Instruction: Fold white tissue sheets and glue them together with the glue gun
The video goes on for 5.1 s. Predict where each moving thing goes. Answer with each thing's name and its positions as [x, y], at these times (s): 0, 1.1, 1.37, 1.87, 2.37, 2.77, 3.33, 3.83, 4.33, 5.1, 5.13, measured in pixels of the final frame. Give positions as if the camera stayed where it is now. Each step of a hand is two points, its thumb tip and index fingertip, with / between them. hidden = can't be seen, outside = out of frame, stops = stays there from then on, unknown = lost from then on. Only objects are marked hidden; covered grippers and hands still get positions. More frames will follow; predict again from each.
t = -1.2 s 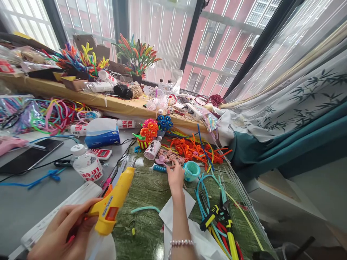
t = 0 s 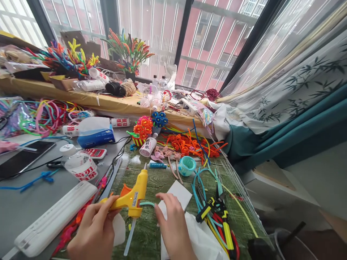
yellow glue gun: [136, 195] [140, 180] [132, 170] [131, 161] [133, 155] stops
white tissue sheet: [119, 230] [119, 230] [119, 230] [119, 230] [119, 230] [167, 223] [187, 220] [172, 225] [175, 223] [179, 220] [179, 220]
short teal pipe cleaner: [147, 204] [147, 204] [147, 204] [147, 204] [147, 204] [147, 204] [145, 191] [200, 174] [210, 182] stops
left hand: [106, 210]/[112, 197] [125, 192]/[125, 188] [123, 180]/[120, 179] [130, 170]/[123, 170] [133, 160]/[130, 158] [163, 195]/[163, 193] [130, 190]/[136, 194] [193, 171]/[191, 172] [190, 207]/[190, 200] [185, 216]/[180, 222] [185, 215]/[180, 221]
right hand: [158, 207]/[153, 199] [157, 214]/[150, 214] [181, 224]/[173, 221] [179, 222]/[171, 218] [184, 231]/[180, 215] [170, 223]/[170, 229] [195, 215]/[190, 218] [182, 221]/[181, 236] unknown

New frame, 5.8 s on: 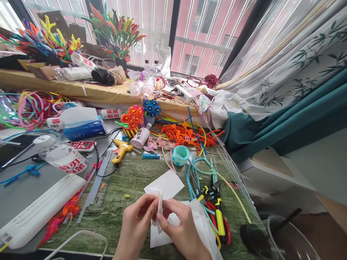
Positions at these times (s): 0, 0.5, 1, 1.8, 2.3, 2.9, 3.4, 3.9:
white tissue sheet: [157, 204] [160, 204] [159, 199] [165, 199] [163, 196] [159, 196] [151, 209] [128, 228]
left hand: [161, 203]/[160, 209] [160, 201]/[160, 212] [138, 195]/[136, 189] [157, 208]/[161, 202] [158, 205]/[162, 202] [153, 208]/[156, 201] [137, 197]/[138, 203] [121, 188]/[120, 192]
right hand: [155, 214]/[153, 218] [152, 213]/[153, 216] [172, 195]/[175, 209] [160, 201]/[161, 202] [158, 202]/[158, 208] [153, 202]/[153, 207] [164, 192]/[163, 201] [154, 201]/[155, 190]

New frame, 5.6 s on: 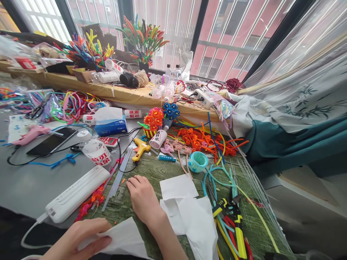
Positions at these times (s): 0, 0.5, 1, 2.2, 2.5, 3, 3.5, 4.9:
white tissue sheet: hidden hidden [139, 205] [120, 192] stops
white tissue sheet: [178, 187] [178, 187] [178, 187] [182, 181] [176, 203] [167, 222] [171, 221] [161, 214]
white tissue sheet: [199, 225] [199, 225] [199, 225] [217, 227] stops
right hand: [132, 193]/[124, 186] [138, 182]/[137, 183] [178, 181]/[173, 177] [242, 226]/[246, 224] [203, 222]/[191, 196] [173, 207]/[164, 207] [176, 202]/[168, 205] [181, 205]/[179, 216]

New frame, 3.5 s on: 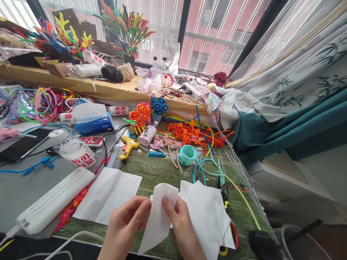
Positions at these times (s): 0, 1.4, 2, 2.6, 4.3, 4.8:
yellow glue gun: [130, 145] [130, 145] [130, 145] [130, 145] [98, 142] [96, 175]
white tissue sheet: [108, 195] [108, 195] [108, 195] [108, 195] [105, 209] [117, 191]
white tissue sheet: [159, 217] [149, 211] [151, 210] [157, 209] [162, 202] [166, 199]
left hand: [151, 201]/[153, 209] [130, 198]/[129, 204] [131, 190]/[131, 198] [129, 185]/[132, 184] [103, 150]/[96, 146] [100, 186]/[94, 185]
right hand: [163, 197]/[156, 201] [170, 199]/[169, 210] [171, 200]/[170, 211] [168, 206]/[164, 197] [105, 234]/[112, 208] [131, 214]/[137, 191]

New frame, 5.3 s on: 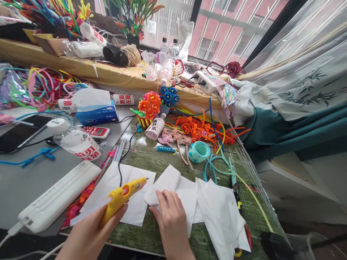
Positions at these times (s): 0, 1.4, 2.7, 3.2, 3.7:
yellow glue gun: [123, 195] [112, 165] [140, 176] [146, 176] [144, 176]
white tissue sheet: [173, 195] [174, 199] [185, 195] [184, 195] [182, 205]
left hand: [126, 208]/[121, 219] [120, 182]/[108, 191] [145, 187]/[138, 197] [151, 185]/[141, 198] [150, 186]/[142, 195]
right hand: [154, 202]/[155, 193] [163, 209]/[149, 202] [169, 209]/[155, 199] [168, 209]/[153, 200] [145, 218]/[141, 200]

